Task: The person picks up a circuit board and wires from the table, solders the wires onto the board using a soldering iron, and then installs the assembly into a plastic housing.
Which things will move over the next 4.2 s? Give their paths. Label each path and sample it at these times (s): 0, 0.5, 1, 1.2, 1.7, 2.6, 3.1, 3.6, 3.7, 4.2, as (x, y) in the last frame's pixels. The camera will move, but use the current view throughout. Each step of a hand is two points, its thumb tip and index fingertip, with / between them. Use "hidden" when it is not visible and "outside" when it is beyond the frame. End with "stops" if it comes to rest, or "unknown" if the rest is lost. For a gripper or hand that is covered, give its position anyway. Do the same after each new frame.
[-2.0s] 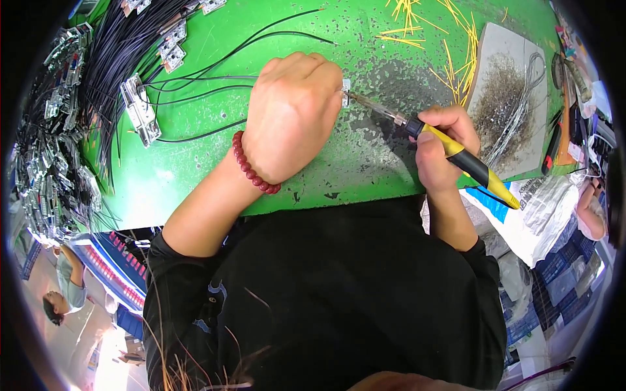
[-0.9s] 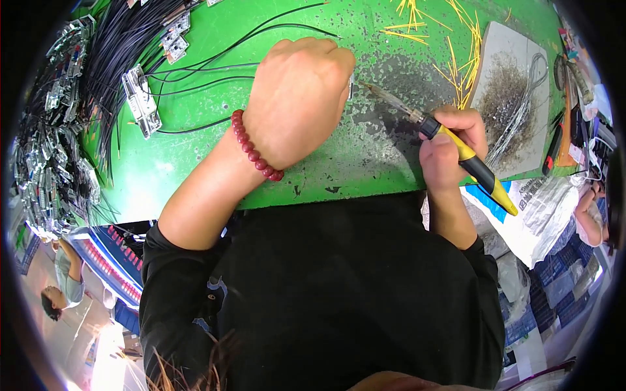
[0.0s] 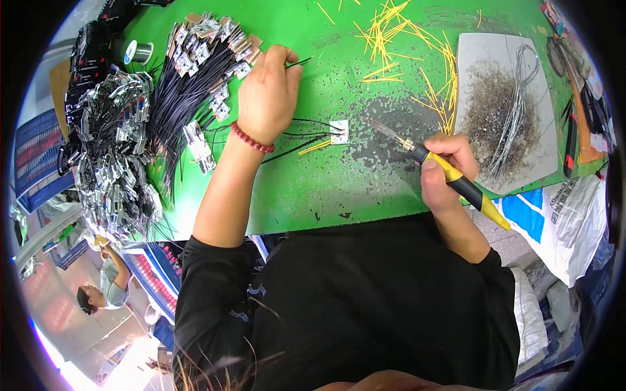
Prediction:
yellow and black soldering iron: (445, 170) (441, 166) (409, 136) (384, 131) (389, 134) (395, 134) (376, 136) (453, 157) (481, 170) (550, 213)
small circuit board with black wires attached: (338, 132) (338, 132) (338, 132) (337, 138) (331, 139) (336, 138) (343, 138) (362, 133) stops
left hand: (300, 71)/(295, 67) (287, 60)/(277, 55) (312, 119)/(304, 118) (316, 126)/(307, 126) (328, 136)/(322, 134) (333, 142)/(330, 142) (334, 144)/(328, 141) (355, 141)/(354, 138) (354, 140)/(353, 138) (346, 138)/(345, 138)
right hand: (423, 160)/(430, 146) (417, 157)/(424, 144) (365, 121)/(365, 92) (343, 117)/(338, 89) (352, 125)/(350, 101) (357, 124)/(350, 99) (366, 138)/(345, 120) (425, 144)/(430, 113) (471, 165)/(469, 125) (545, 195)/(548, 190)

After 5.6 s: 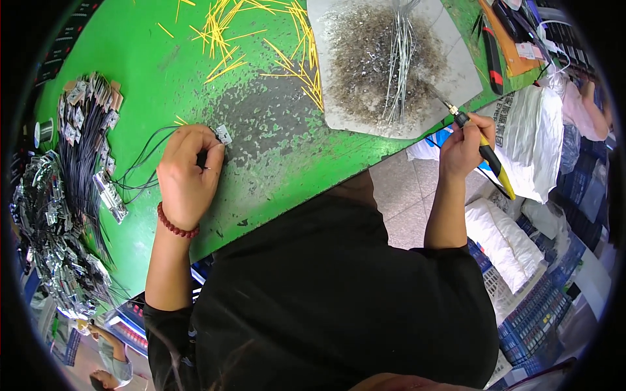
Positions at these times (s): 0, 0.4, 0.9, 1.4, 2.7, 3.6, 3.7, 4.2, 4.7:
yellow and black soldering iron: (479, 143) (477, 135) (326, 149) (320, 151) (323, 150) (318, 149) (323, 147) (273, 148) (271, 127)
right hand: (471, 123)/(472, 118) (478, 123)/(473, 120) (302, 147)/(313, 132) (296, 151)/(306, 133) (301, 151)/(311, 133) (298, 152)/(308, 131) (303, 151)/(314, 129) (243, 157)/(229, 133) (246, 129)/(226, 106)

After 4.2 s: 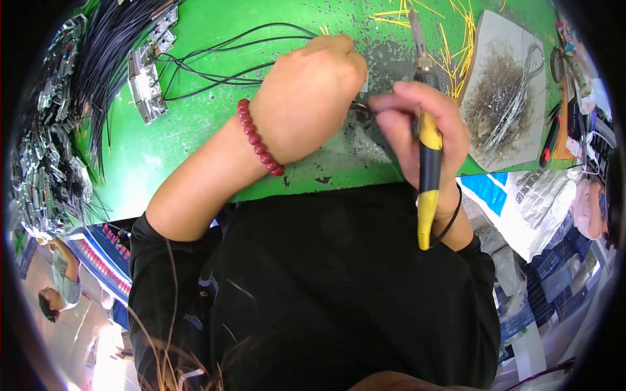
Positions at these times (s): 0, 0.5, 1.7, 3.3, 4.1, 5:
yellow and black soldering iron: (428, 130) (425, 107) (410, 102) (449, 149) (452, 151) (446, 153)
right hand: (377, 116)/(390, 87) (383, 87)/(395, 58) (383, 84)/(384, 59) (425, 133)/(437, 122) (432, 138)/(442, 124) (421, 134)/(433, 125)

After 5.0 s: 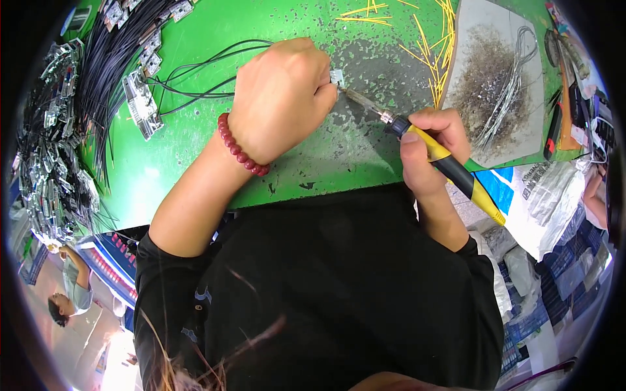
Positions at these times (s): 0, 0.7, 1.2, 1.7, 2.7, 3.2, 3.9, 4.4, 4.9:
right hand: (402, 132)/(415, 122) (410, 137)/(424, 124) (410, 138)/(423, 124) (410, 137)/(421, 124) (416, 137)/(427, 124) stops

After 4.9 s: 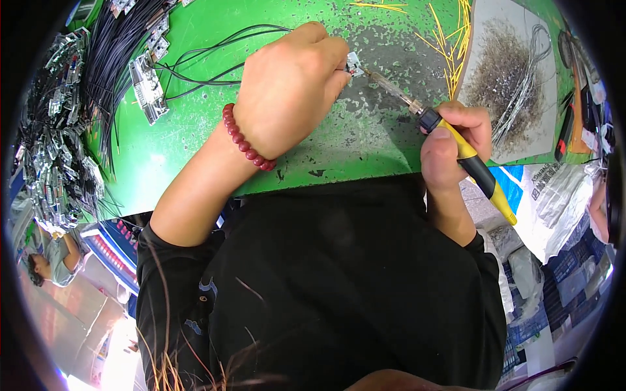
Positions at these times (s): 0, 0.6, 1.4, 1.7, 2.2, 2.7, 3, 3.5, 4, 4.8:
yellow and black soldering iron: (454, 142) (478, 158) (526, 205) (522, 200) (526, 201) (471, 158) (453, 138) (449, 135) (458, 140) (458, 140)
small circuit board with black wires attached: (353, 65) (352, 64) (329, 60) (328, 60) (333, 61) (350, 65) stops
left hand: (337, 72)/(331, 67) (338, 66)/(322, 65) (318, 66)/(300, 65) (317, 67)/(300, 65) (319, 66)/(306, 65) (334, 66)/(325, 67) (341, 67)/(328, 67) (339, 66)/(329, 67) (339, 66)/(325, 68) (339, 69)/(324, 69)
right hand: (433, 129)/(444, 112) (470, 149)/(477, 133) (526, 194)/(528, 187) (519, 187)/(522, 181) (527, 192)/(528, 184) (446, 144)/(462, 129) (425, 126)/(441, 112) (423, 124)/(438, 111) (433, 129)/(449, 114) (432, 132)/(449, 116)

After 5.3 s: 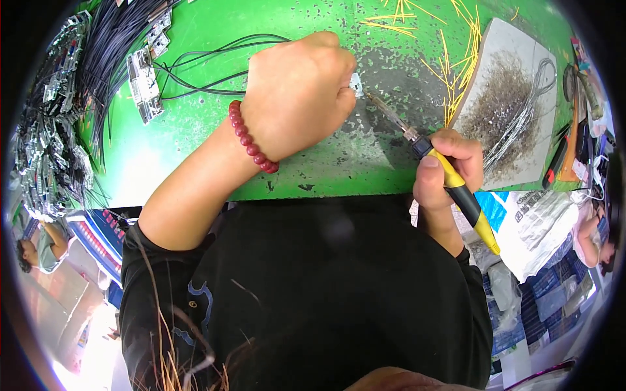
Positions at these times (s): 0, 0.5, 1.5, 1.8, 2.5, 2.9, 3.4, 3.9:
yellow and black soldering iron: (446, 169) (447, 169) (444, 165) (444, 165) (448, 168) (447, 166) (447, 166) (443, 146)
left hand: (340, 85)/(328, 86) (335, 90)/(328, 86) (344, 84)/(331, 78) (346, 85)/(331, 79) (348, 84)/(333, 77) (343, 85)/(331, 79) (332, 80)/(329, 77) (324, 106)/(325, 96)
right hand: (421, 158)/(439, 144) (422, 157)/(439, 142) (421, 152)/(436, 137) (422, 150)/(438, 137) (427, 158)/(445, 141) (425, 148)/(439, 136) (425, 143)/(439, 132) (426, 124)/(443, 107)

